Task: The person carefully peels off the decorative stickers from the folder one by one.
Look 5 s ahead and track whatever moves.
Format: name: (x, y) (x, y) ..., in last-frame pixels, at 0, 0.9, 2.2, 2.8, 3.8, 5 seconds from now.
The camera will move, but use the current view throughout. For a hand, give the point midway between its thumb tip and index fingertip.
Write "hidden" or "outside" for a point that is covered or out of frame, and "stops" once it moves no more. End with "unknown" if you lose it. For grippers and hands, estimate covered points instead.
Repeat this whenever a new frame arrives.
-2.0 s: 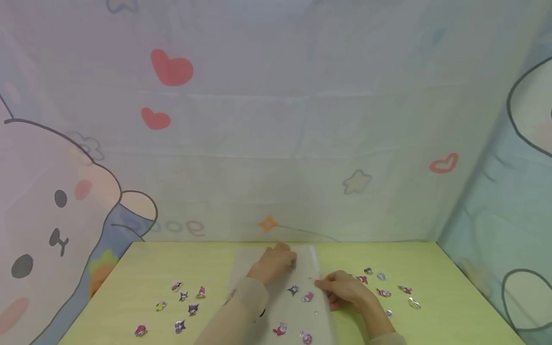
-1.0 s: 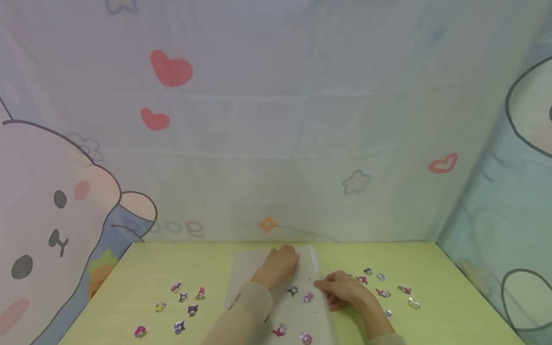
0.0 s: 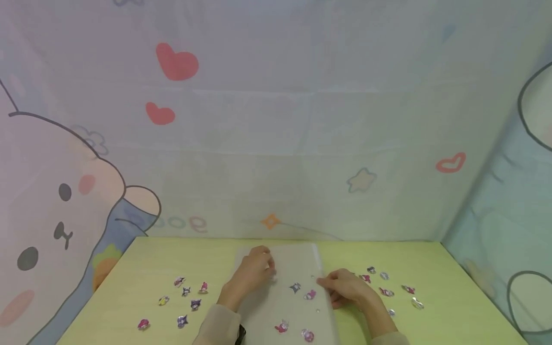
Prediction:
pale lavender character sticker: (273, 278) (231, 293) (215, 300) stops
left hand: (281, 263) (243, 278) (225, 288) (228, 284) (280, 284) (317, 284)

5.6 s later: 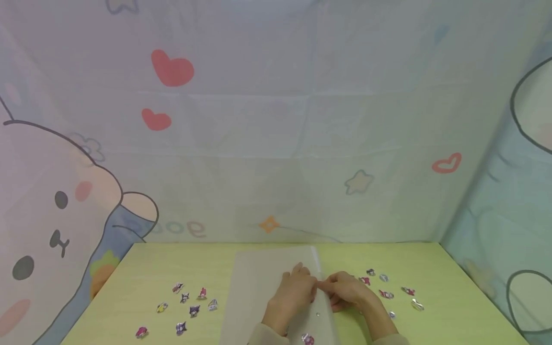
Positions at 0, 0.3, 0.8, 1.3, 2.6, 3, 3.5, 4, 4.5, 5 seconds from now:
small pink character sticker: hidden hidden (299, 293) (267, 277) (174, 310) stops
left hand: (316, 286) (315, 288) (304, 281) (273, 264) (190, 293) (188, 292) (202, 284) (238, 286) (286, 305) (290, 316)

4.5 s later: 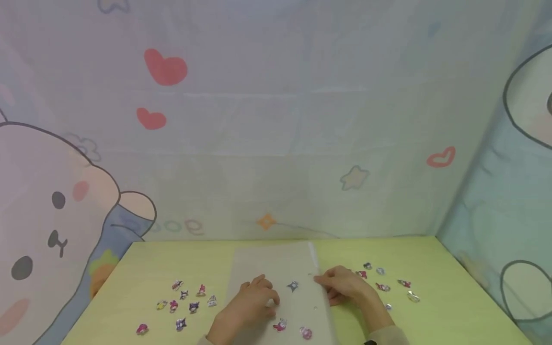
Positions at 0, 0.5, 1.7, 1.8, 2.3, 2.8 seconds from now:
pink long-eared bunny sticker: (280, 325) (280, 325) (281, 328) (281, 328) (281, 326) (274, 310)
left hand: (283, 300) (287, 310) (289, 312) (290, 312) (286, 312) (281, 297)

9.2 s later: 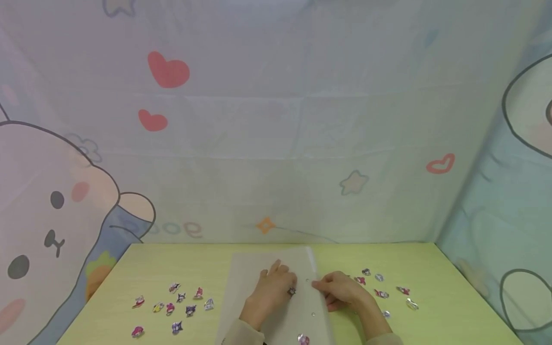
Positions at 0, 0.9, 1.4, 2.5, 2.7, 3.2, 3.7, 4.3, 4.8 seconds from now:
purple pointy-eared character sticker: (292, 291) (291, 292) (284, 287) (206, 275) (198, 278) stops
left hand: (299, 282) (298, 279) (289, 275) (218, 262) (211, 264) (207, 267) (206, 266) (210, 266) (241, 268)

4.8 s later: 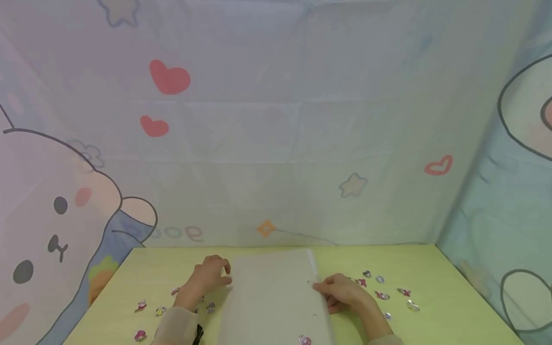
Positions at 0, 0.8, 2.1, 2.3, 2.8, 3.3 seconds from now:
round pink character sticker: (305, 340) (305, 340) (305, 341) (305, 341) (306, 341) (294, 337)
left hand: (242, 271) (296, 300) (310, 328) (309, 327) (309, 326) (299, 319)

